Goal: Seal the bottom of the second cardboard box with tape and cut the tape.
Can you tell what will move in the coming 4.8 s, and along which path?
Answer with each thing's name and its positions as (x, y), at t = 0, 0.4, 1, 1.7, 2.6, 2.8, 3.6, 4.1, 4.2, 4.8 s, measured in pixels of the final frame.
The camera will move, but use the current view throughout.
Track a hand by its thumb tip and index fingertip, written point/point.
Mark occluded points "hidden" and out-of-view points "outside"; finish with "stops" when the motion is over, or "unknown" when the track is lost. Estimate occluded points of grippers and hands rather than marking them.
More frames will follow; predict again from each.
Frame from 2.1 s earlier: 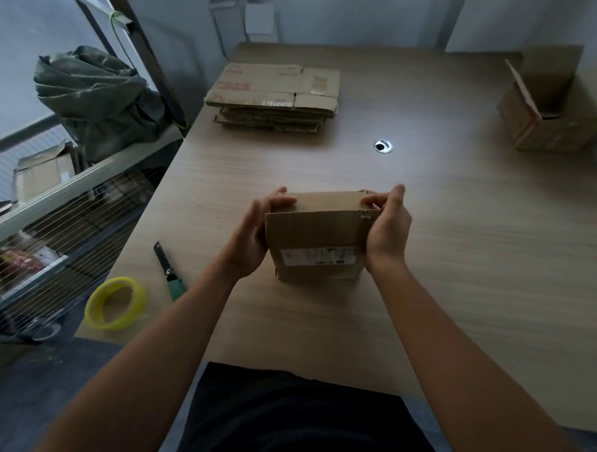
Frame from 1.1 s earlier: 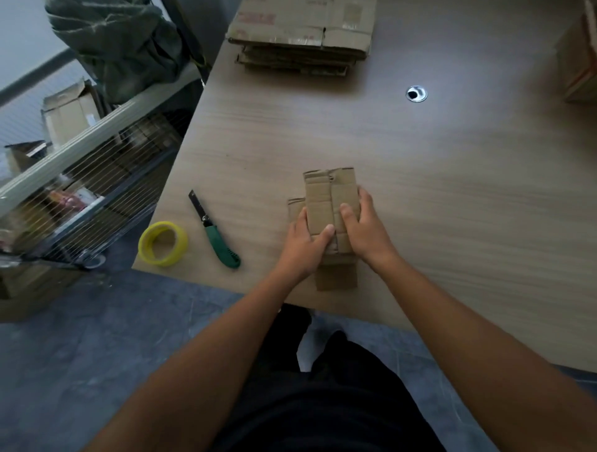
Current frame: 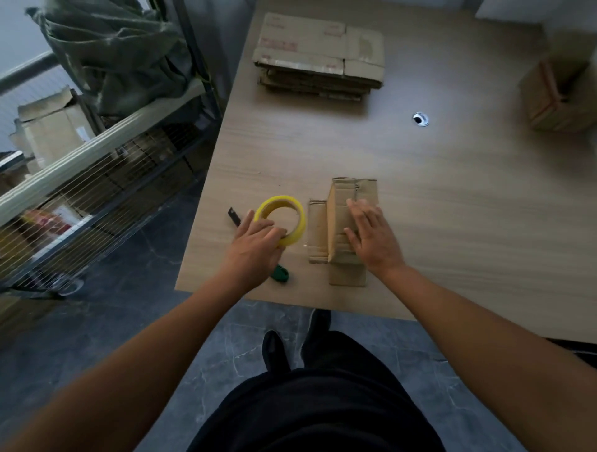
small brown cardboard box: (349, 224) (353, 223) (347, 219) (356, 210) (359, 205) (357, 210) (339, 205) (340, 202) (340, 203) (343, 207)
yellow tape roll: (280, 221) (338, 197) (351, 179) (340, 187) (344, 190) (344, 189) (293, 199) (288, 204) (291, 201) (274, 203)
left hand: (278, 248)/(280, 234) (341, 222)/(342, 208) (348, 218)/(351, 182) (358, 229)/(337, 207) (359, 226)/(338, 210) (357, 224)/(338, 210) (314, 188)/(298, 183) (305, 193)/(292, 195) (304, 196)/(290, 199) (299, 200)/(313, 173)
right hand: (346, 229)/(351, 203) (354, 217)/(357, 205) (375, 189)/(375, 187) (401, 181)/(406, 182) (385, 174)/(381, 178) (366, 165)/(347, 170) (354, 185)/(363, 186) (328, 191)/(331, 167) (328, 194)/(333, 168) (288, 243)/(294, 223)

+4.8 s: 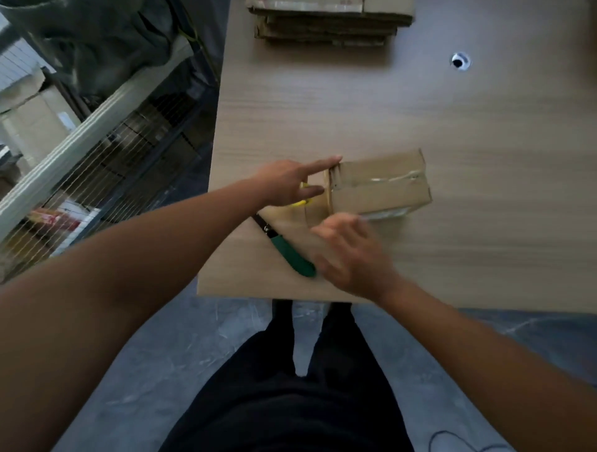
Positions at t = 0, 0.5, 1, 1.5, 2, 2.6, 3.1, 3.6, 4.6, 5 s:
yellow tape roll: (295, 196) (289, 198) (300, 199) (277, 206) (291, 194) (312, 278) (380, 308) (354, 159) (336, 163) (317, 171)
green-handled utility knife: (280, 241) (310, 263) (334, 208) (339, 229) (355, 183) (366, 215) (437, 244) (504, 152) (399, 148) (368, 190)
left hand: (323, 187)/(337, 152) (323, 187)/(337, 153) (315, 185)/(312, 182) (304, 193)/(296, 192) (307, 180)/(313, 183) (322, 255)/(338, 254) (392, 278)/(405, 284) (388, 151)/(383, 139) (361, 154)/(347, 154) (336, 163)/(334, 160)
right hand: (317, 246)/(322, 221) (315, 275)/(321, 275) (329, 206)/(344, 213) (329, 217)/(347, 224) (331, 192)/(360, 198) (367, 235)/(381, 219) (411, 277)/(415, 286) (468, 154)/(467, 166) (396, 149)/(399, 160) (367, 186)/(377, 188)

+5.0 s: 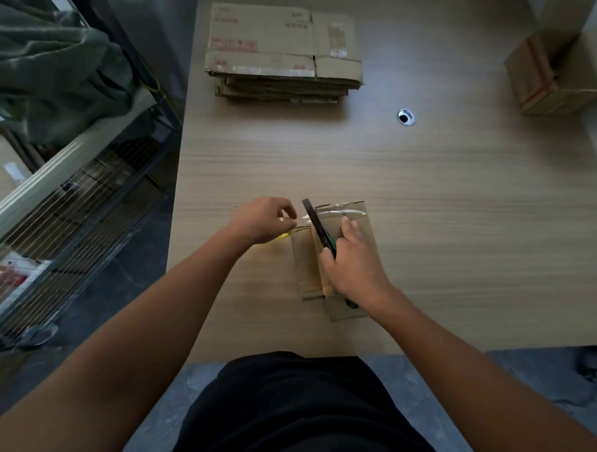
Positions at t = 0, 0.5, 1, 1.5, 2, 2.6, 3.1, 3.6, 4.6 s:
small brown cardboard box: (338, 256) (344, 260) (352, 256) (352, 256) (352, 256) (342, 255) (337, 252) stops
yellow tape roll: (278, 229) (291, 264) (373, 310) (328, 298) (314, 291) (275, 304) (188, 331) (183, 336) (187, 341)
green-handled utility knife: (328, 247) (358, 224) (391, 261) (427, 253) (407, 256) (346, 307) (325, 319) (256, 293) (254, 298)
left hand: (296, 221)/(294, 217) (307, 240)/(310, 240) (379, 298)/(386, 282) (353, 283)/(338, 272) (335, 276)/(326, 271) (301, 288)/(296, 286) (235, 321)/(230, 317) (220, 339)/(213, 341) (347, 265)/(326, 231)
right hand: (326, 246)/(337, 243) (353, 230)/(353, 240) (382, 286)/(381, 287) (403, 267)/(411, 277) (398, 264)/(405, 271) (341, 304)/(343, 310) (325, 332)/(334, 323) (257, 308)/(267, 287) (372, 260)/(382, 224)

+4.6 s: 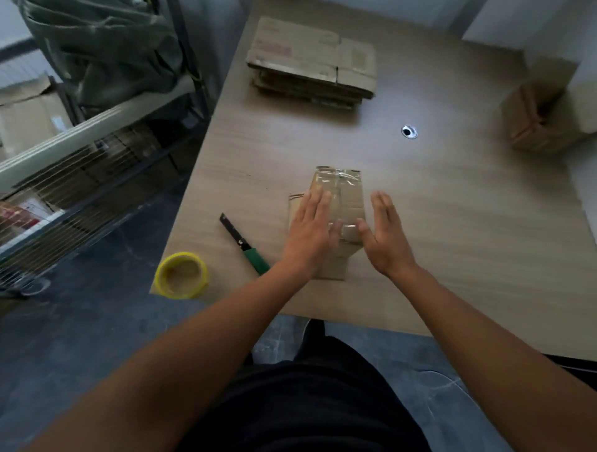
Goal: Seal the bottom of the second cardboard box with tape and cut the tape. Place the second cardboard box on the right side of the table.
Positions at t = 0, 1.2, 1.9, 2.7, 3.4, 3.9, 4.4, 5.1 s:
small brown cardboard box: (334, 212) (336, 222) (362, 219) (353, 264) (355, 258) (348, 245) (353, 248) (355, 240)
left hand: (338, 219)/(325, 191) (321, 179)/(316, 173) (345, 191)/(348, 181) (352, 302)/(338, 269) (353, 283)/(348, 234) (340, 244)/(322, 201) (342, 242)/(330, 202) (323, 203)/(289, 192)
right hand: (360, 220)/(374, 196) (349, 184)/(354, 176) (421, 188)/(387, 201) (398, 276)/(384, 276) (391, 287)/(406, 281) (403, 265)/(428, 244) (376, 259)/(401, 232) (384, 251)/(417, 221)

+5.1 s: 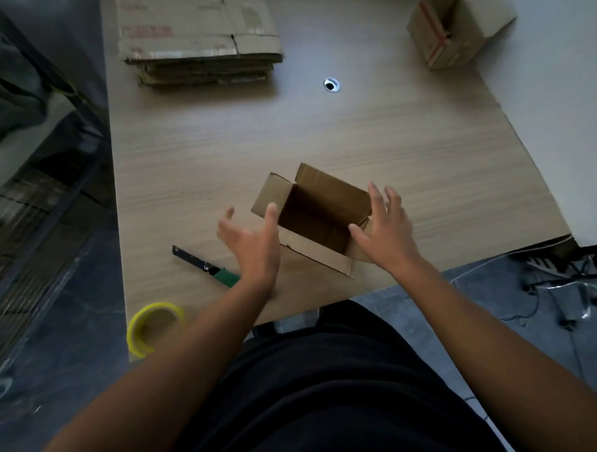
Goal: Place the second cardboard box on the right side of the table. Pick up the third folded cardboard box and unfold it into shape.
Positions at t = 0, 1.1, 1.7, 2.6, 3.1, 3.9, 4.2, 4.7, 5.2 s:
small brown cardboard box: (319, 219) (469, 103) (478, 90) stops
larger cardboard box with red print: (199, 28) (199, 28) (199, 28) outside outside (421, 185) (461, 211) (422, 200) (413, 227)
left hand: (276, 204)/(235, 202) (489, 98)/(490, 88) (433, 30)/(414, 18) (165, 22)/(125, 28) (158, 24)/(134, 36) (257, 151)/(266, 161) (327, 188)/(314, 160) (327, 201)/(286, 151) (326, 214)/(309, 211)
right hand: (352, 224)/(372, 183) (556, 103)/(559, 90) (471, 27)/(468, 11) (247, 22)/(261, 12) (281, 17)/(282, 33) (442, 144)/(422, 159) (424, 180)/(426, 160) (433, 178)/(408, 173) (417, 208)/(412, 192)

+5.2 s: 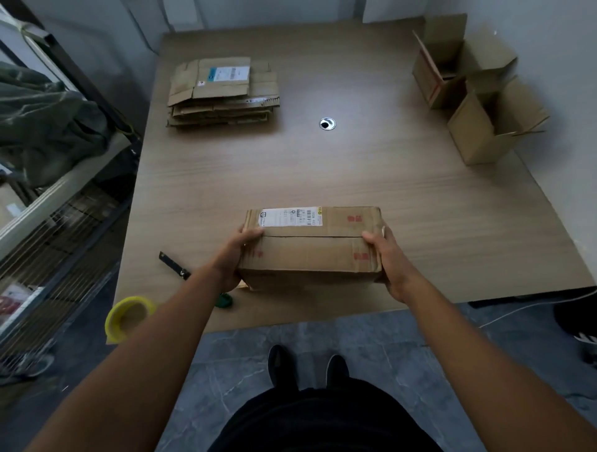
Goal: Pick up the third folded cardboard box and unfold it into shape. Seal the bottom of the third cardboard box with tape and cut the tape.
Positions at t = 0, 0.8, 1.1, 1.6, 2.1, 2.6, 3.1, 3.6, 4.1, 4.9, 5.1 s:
yellow tape roll: (132, 320) (132, 320) (132, 320) (133, 316) (143, 313) (218, 232) (237, 231) (234, 239) (234, 239) (201, 239) (179, 243)
larger cardboard box with red print: (312, 244) (342, 268) (339, 257) (296, 250) (235, 254) (244, 252) (279, 234) (283, 231) (282, 229) (248, 229) (241, 227)
left hand: (266, 232)/(265, 230) (277, 258)/(265, 257) (286, 248)/(268, 228) (175, 309)/(162, 296) (139, 340)/(135, 331) (215, 260)/(214, 238) (253, 252)/(246, 244) (262, 250)/(248, 242) (264, 249)/(248, 245) (223, 222)/(219, 214) (201, 229)/(194, 222)
right hand: (362, 234)/(366, 220) (377, 252)/(373, 234) (362, 241)/(374, 208) (276, 259)/(278, 227) (247, 259)/(256, 225) (252, 259)/(259, 220) (272, 227)/(274, 231) (337, 219)/(334, 223) (343, 210)/(345, 204) (277, 216)/(285, 194) (272, 217)/(284, 193)

